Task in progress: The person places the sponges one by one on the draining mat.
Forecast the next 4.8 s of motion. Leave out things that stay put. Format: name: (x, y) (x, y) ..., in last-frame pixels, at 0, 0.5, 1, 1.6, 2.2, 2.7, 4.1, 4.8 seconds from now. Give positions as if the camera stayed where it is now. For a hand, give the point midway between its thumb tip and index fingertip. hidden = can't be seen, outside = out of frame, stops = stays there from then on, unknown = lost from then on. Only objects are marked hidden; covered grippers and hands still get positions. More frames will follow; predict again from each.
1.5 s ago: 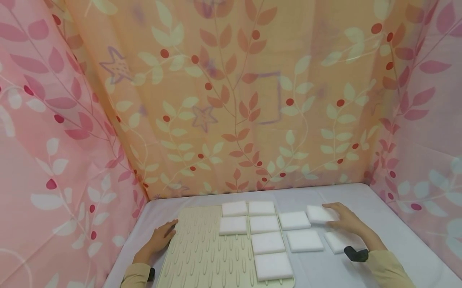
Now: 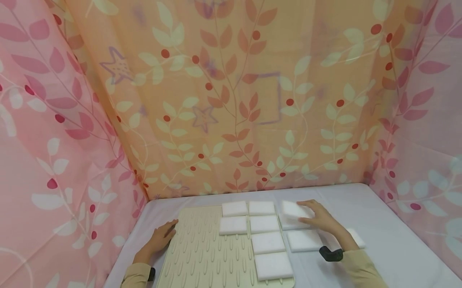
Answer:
white rectangular sponge: (297, 210) (289, 210) (279, 211) (269, 214) (259, 217) (250, 222) (231, 240) (232, 244)
right hand: (298, 213) (290, 212) (280, 213) (270, 216) (259, 220) (251, 225) (231, 243) (231, 245)

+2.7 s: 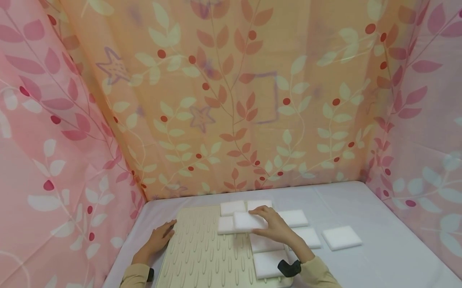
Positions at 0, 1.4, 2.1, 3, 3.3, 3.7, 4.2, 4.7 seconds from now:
white rectangular sponge: (248, 221) (229, 240) stops
right hand: (250, 224) (229, 242) (230, 244) (232, 243) (238, 241) (244, 238) (255, 234) (270, 233)

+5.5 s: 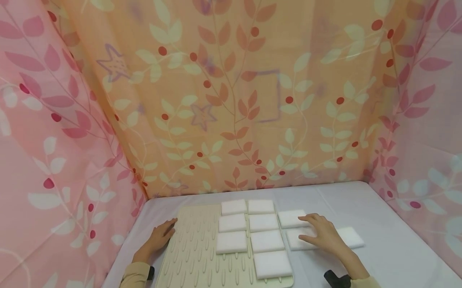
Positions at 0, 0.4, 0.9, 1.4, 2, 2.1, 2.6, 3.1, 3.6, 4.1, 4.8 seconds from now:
white rectangular sponge: (346, 237) (346, 237) (346, 237) (346, 237) (343, 236) (342, 236) (340, 232) (338, 226) (327, 222) (314, 223) (295, 227)
right hand: (299, 229) (314, 229) (328, 234) (338, 238) (342, 238) (342, 238) (340, 235) (337, 229) (326, 224) (312, 225) (294, 228)

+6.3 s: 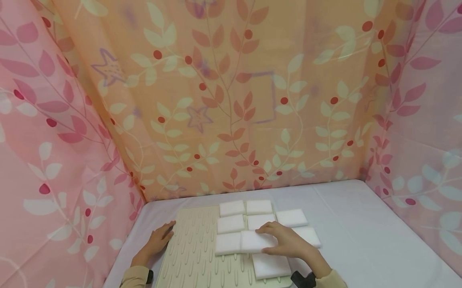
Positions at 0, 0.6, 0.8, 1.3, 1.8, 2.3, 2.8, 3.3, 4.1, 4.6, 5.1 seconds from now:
white rectangular sponge: (258, 242) (243, 252) (239, 255) (232, 265) stops
right hand: (258, 244) (244, 254) (239, 257) (232, 267) (230, 272) (231, 271) (237, 260) (252, 243) (277, 224) (287, 220) (293, 218)

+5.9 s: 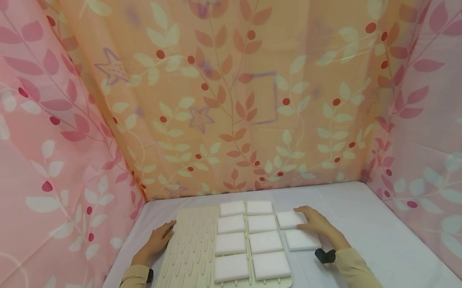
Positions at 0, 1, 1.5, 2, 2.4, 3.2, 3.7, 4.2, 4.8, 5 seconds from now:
white rectangular sponge: (292, 218) (287, 211) (276, 213) (262, 216) (252, 218) (236, 224) (226, 227) (216, 232) (203, 236) (200, 236)
right hand: (296, 219) (292, 214) (279, 216) (265, 218) (255, 220) (240, 224) (230, 228) (220, 233) (207, 237) (204, 238)

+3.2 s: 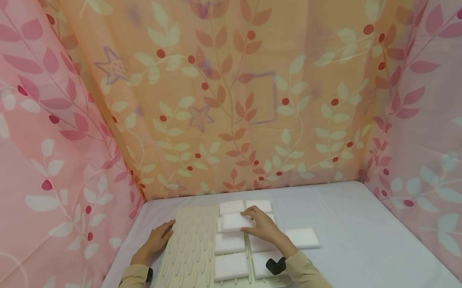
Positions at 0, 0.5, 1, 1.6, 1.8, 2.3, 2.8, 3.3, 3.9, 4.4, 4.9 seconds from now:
white rectangular sponge: (236, 222) (226, 226) (216, 231) (203, 235) (200, 235) (194, 238) (193, 240) stops
right hand: (240, 223) (230, 227) (220, 232) (207, 236) (204, 237) (198, 239) (196, 242) (198, 244) (200, 246) (208, 241) (219, 236)

